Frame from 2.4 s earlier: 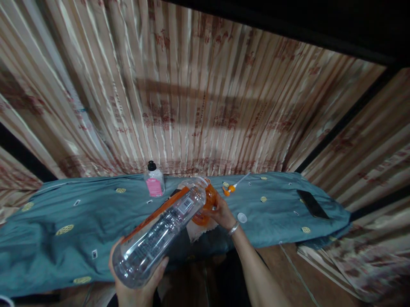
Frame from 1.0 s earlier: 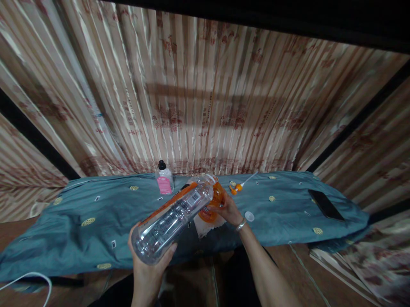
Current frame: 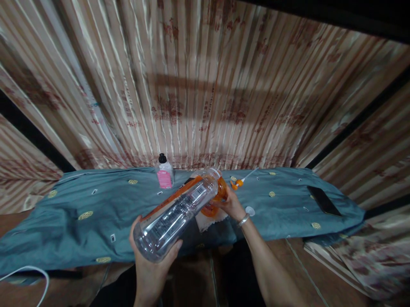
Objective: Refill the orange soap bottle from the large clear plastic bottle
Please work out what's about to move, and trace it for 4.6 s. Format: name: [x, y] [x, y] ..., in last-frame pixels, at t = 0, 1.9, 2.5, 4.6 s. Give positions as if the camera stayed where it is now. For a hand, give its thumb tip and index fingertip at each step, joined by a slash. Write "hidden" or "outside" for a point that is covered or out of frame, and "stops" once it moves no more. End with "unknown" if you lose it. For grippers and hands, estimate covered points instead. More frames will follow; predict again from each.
left hand: [179, 236]/[141, 215] [176, 242]/[152, 221] [175, 241]/[152, 223] [176, 241]/[149, 224]

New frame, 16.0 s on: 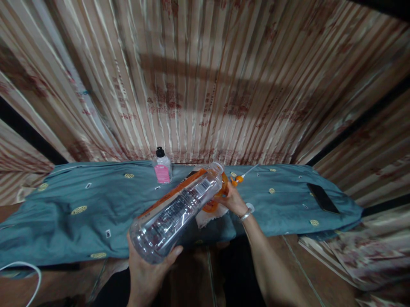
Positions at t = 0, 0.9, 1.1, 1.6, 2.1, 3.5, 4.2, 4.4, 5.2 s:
right hand: [208, 199]/[214, 179] [211, 191]/[214, 178] stops

